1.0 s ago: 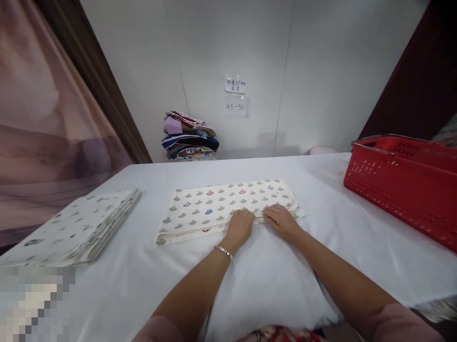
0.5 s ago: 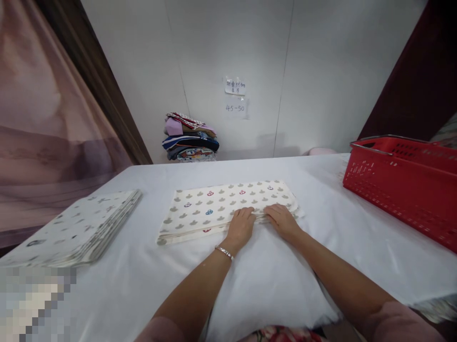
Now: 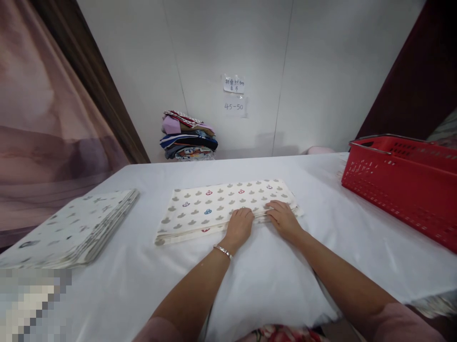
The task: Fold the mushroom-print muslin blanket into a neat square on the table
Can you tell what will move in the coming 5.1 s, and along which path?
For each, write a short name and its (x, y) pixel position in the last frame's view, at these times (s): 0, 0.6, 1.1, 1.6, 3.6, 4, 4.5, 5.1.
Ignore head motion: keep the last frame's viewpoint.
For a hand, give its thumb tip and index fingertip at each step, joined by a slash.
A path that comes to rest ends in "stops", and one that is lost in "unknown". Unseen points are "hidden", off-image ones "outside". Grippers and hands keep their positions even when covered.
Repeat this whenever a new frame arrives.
mushroom-print muslin blanket: (226, 203) (225, 203) (233, 204) (235, 205) (228, 208) (227, 208) (227, 211) (225, 206)
left hand: (252, 217)/(253, 219) (253, 220)/(255, 219) (253, 223)/(256, 219) (246, 225)/(250, 222) unknown
right hand: (270, 215)/(266, 216) (272, 217)/(268, 219) (272, 220)/(266, 220) (267, 229)/(259, 218) (246, 191)/(250, 183) (245, 191)/(248, 183) (222, 198)/(224, 188) (250, 191)/(254, 181)

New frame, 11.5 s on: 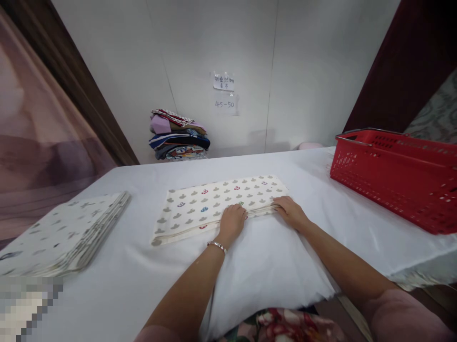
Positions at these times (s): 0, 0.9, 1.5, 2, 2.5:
mushroom-print muslin blanket: (221, 201) (222, 202) (231, 201) stops
left hand: (246, 213)/(246, 216) (247, 215)/(249, 215) (243, 220)/(247, 218) (174, 231)/(179, 230) (157, 222)/(156, 218)
right hand: (278, 207)/(272, 204) (277, 207)/(271, 207) (275, 216)/(271, 206) (269, 210)/(262, 198) (242, 207)/(238, 201)

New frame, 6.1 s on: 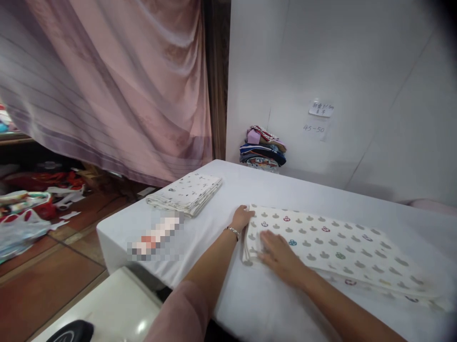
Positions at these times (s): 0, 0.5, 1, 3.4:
mushroom-print muslin blanket: (321, 247) (322, 246) (322, 247) (374, 252)
right hand: (264, 254)/(261, 235) (255, 259)/(252, 255) (253, 255)/(251, 254) (385, 242)/(354, 229)

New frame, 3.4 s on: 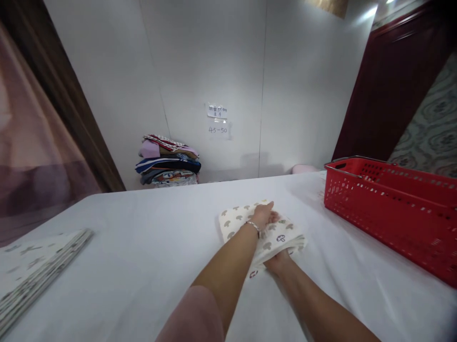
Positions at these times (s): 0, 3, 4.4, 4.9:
mushroom-print muslin blanket: (266, 237) (222, 250) (230, 255) (228, 256)
right hand: (268, 225)/(252, 222) (257, 251)/(256, 250) (211, 287)/(204, 263) (209, 288)/(198, 271)

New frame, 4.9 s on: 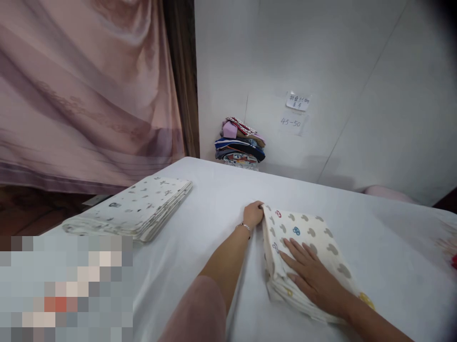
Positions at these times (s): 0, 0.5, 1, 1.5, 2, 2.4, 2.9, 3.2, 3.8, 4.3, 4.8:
left hand: (262, 211)/(267, 207) (282, 211)/(282, 203) (309, 251)/(302, 232) (331, 291)/(328, 260) (333, 292)/(329, 264) (293, 228)/(283, 212) (293, 230)/(285, 214) (289, 237)/(287, 233) (288, 277)/(292, 280) (288, 295)/(293, 284) (280, 285)/(290, 288)
right hand: (291, 275)/(279, 253) (289, 274)/(278, 251) (337, 228)/(332, 219) (316, 222)/(310, 211) (323, 221)/(316, 214) (304, 232)/(309, 219) (314, 248)/(313, 233) (327, 260)/(318, 247) (333, 292)/(320, 291) (334, 304)/(320, 291) (345, 300)/(330, 287)

